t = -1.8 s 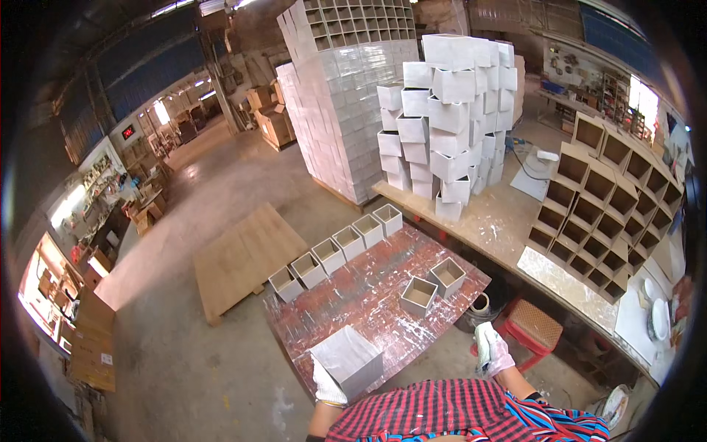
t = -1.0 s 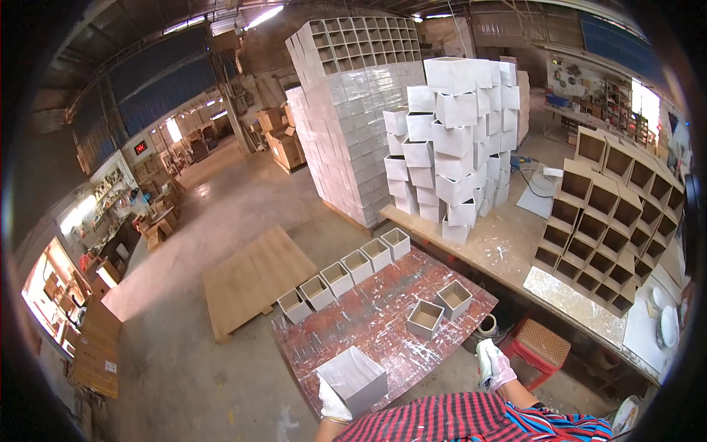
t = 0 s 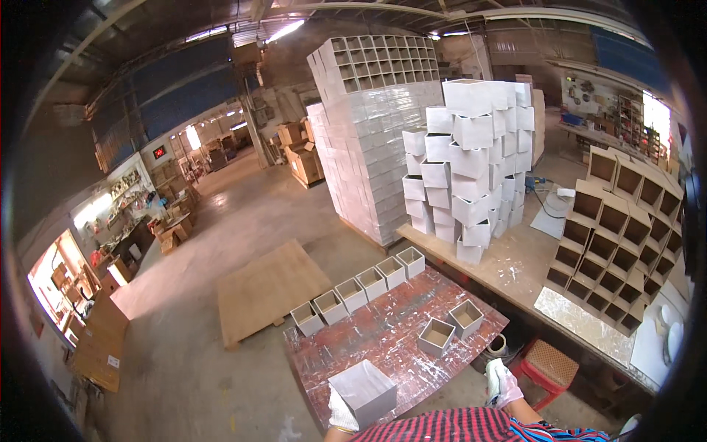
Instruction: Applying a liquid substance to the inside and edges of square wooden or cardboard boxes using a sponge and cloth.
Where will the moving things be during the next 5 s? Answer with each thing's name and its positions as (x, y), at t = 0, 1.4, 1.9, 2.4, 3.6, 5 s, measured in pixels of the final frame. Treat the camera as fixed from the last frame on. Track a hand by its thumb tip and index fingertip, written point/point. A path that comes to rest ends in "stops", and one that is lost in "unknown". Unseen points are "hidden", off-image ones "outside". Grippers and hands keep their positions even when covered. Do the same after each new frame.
white-coated square box: (363, 392) hidden hidden (379, 388) (577, 413) (637, 352)
right hand: (499, 362)/(492, 365) (498, 360)/(491, 360) (499, 359)/(492, 359) (507, 376)/(499, 378) unknown

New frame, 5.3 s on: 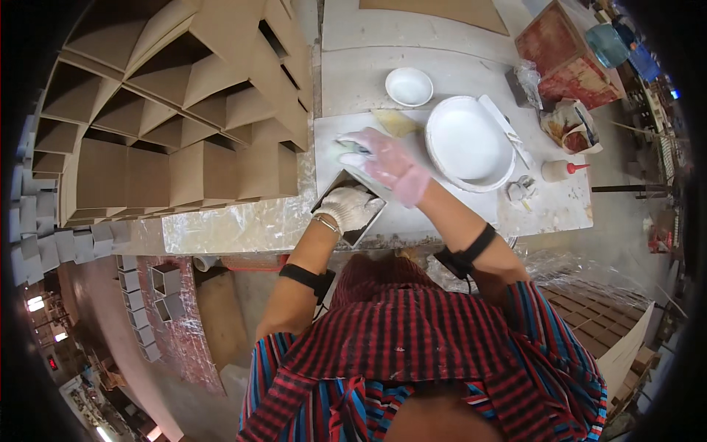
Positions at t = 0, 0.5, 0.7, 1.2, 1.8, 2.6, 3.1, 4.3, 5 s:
white-coated square box: (350, 208) (344, 208) (336, 206) (348, 181) (357, 192) (356, 212) (358, 196) (363, 194) (361, 179)
pale green sponge cloth: (353, 149) (441, 221) (433, 214) (416, 174) (446, 163) (309, 219) (309, 252) (389, 111) (306, 257)
left hand: (381, 201)/(372, 193) (366, 191)/(358, 190) (332, 206)/(347, 191) (321, 185)/(338, 170) (326, 167)/(353, 159) (339, 182)/(369, 177) (337, 187)/(365, 179) (348, 200)/(366, 186) (322, 162)/(353, 150)
right hand: (347, 164)/(343, 139) (436, 209)/(436, 197) (437, 198)/(432, 190) (435, 144)/(410, 135) (448, 153)/(447, 128) (320, 234)/(286, 170) (321, 240)/(283, 183) (385, 96)/(386, 68) (333, 250)/(270, 194)

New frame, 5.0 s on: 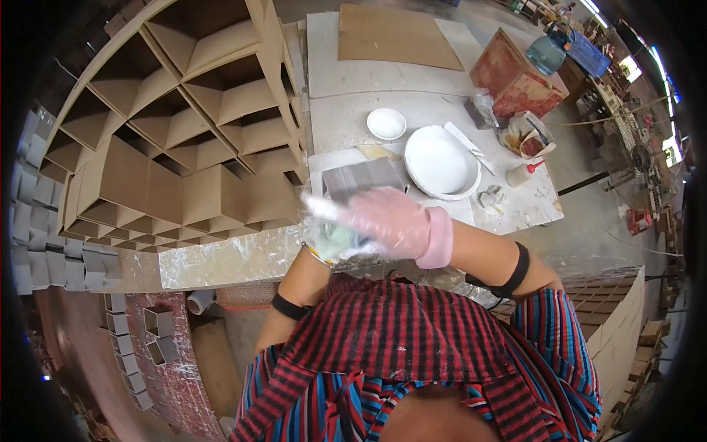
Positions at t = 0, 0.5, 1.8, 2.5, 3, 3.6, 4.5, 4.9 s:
white-coated square box: (365, 190) (366, 216) (360, 211) (365, 228) (365, 219) (354, 212) (371, 223) (380, 226)
pale green sponge cloth: (335, 239) (324, 228) (351, 233) (344, 165) (377, 134) (376, 171) (357, 154) (334, 155)
left hand: (332, 178)/(356, 168) (341, 189)/(360, 183) (335, 198)/(356, 193) (333, 206)/(355, 202) (335, 205)/(349, 197) (330, 196)/(349, 185) (338, 194)/(362, 191) (347, 199)/(371, 197)
right hand: (353, 239)/(311, 181) (333, 231)/(296, 175) (365, 236)/(330, 192) (343, 181)/(338, 115) (377, 115)/(372, 102) (378, 166)/(372, 123) (359, 171)/(356, 109) (337, 169)/(326, 111)

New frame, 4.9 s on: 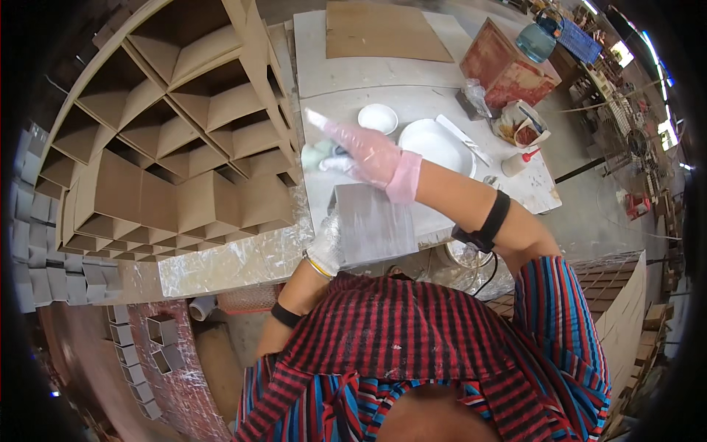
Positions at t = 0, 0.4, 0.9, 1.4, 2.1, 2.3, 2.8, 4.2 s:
white-coated square box: (373, 223) (371, 229) (370, 227) (369, 227) (354, 220) (362, 225) (364, 227) (222, 375)
pale green sponge cloth: (323, 154) (304, 171) (319, 154) (320, 146) (304, 233) (332, 137) (370, 127) (332, 256)
left hand: (339, 197)/(363, 195) (341, 201)/(362, 199) (335, 202)/(357, 198) (336, 205)/(355, 201) (311, 203)/(327, 193) (326, 202)/(349, 197) (337, 225)/(342, 210) (200, 381)/(203, 367)
right hand: (326, 168)/(313, 110) (308, 187)/(281, 139) (322, 166)/(309, 111) (328, 156)/(319, 102) (313, 223)/(280, 174) (333, 164)/(325, 103) (364, 124)/(369, 88) (314, 243)/(309, 230)

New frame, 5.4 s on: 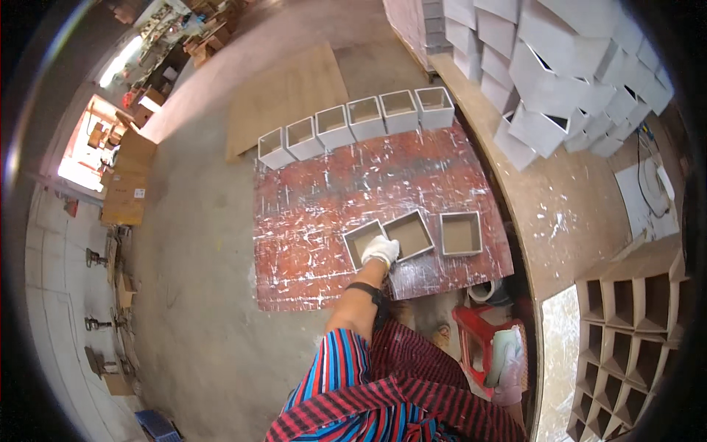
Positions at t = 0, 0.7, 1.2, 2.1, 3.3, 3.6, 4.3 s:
white-coated square box: (365, 244) (215, 189) (233, 166) (229, 205) (420, 85) (425, 85) (430, 83)
pale green sponge cloth: (500, 356) (381, 309) (374, 308) (367, 303) (439, 316) (444, 312) (449, 304)
white-coated square box: (409, 235) (236, 169) (252, 156) stops
left hand: (394, 241)/(386, 245) (232, 179)/(230, 184) (247, 162)/(244, 165) (233, 206)/(234, 203) (434, 92)/(429, 88) (436, 92)/(432, 88) (463, 248)/(461, 251)
right hand: (510, 343)/(514, 327) (391, 287)/(401, 276) (387, 293)/(399, 287) (374, 294)/(382, 285) (446, 305)/(452, 298) (452, 299)/(457, 293) (453, 295)/(457, 290)

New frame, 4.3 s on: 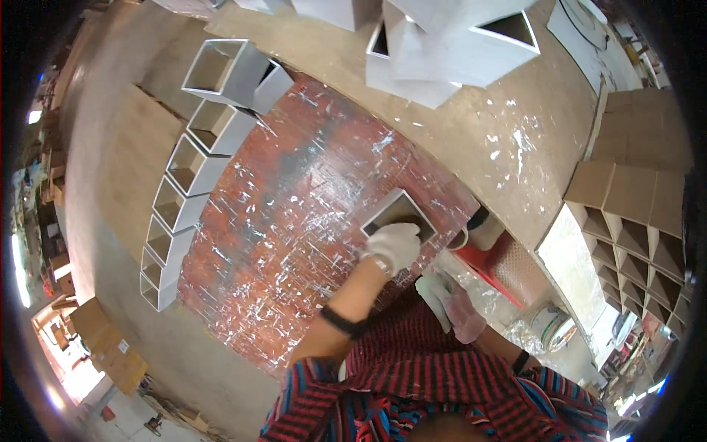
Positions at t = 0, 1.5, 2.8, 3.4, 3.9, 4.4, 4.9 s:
pale green sponge cloth: (434, 299) (435, 291) (437, 284) (440, 275) (449, 305) (500, 357) (518, 368)
white-coated square box: (399, 221) (188, 136) (197, 131) (204, 122) stops
left hand: (411, 235)/(409, 233) (180, 114)/(186, 116) (191, 120)/(196, 113) (186, 156)/(171, 141) (369, 325)/(364, 300) unknown
right hand: (433, 291)/(432, 273) (433, 279)/(429, 267) (437, 265)/(434, 256) (443, 260)/(440, 245) (457, 294)/(444, 283) (489, 360)/(508, 344) (521, 370)/(527, 357)

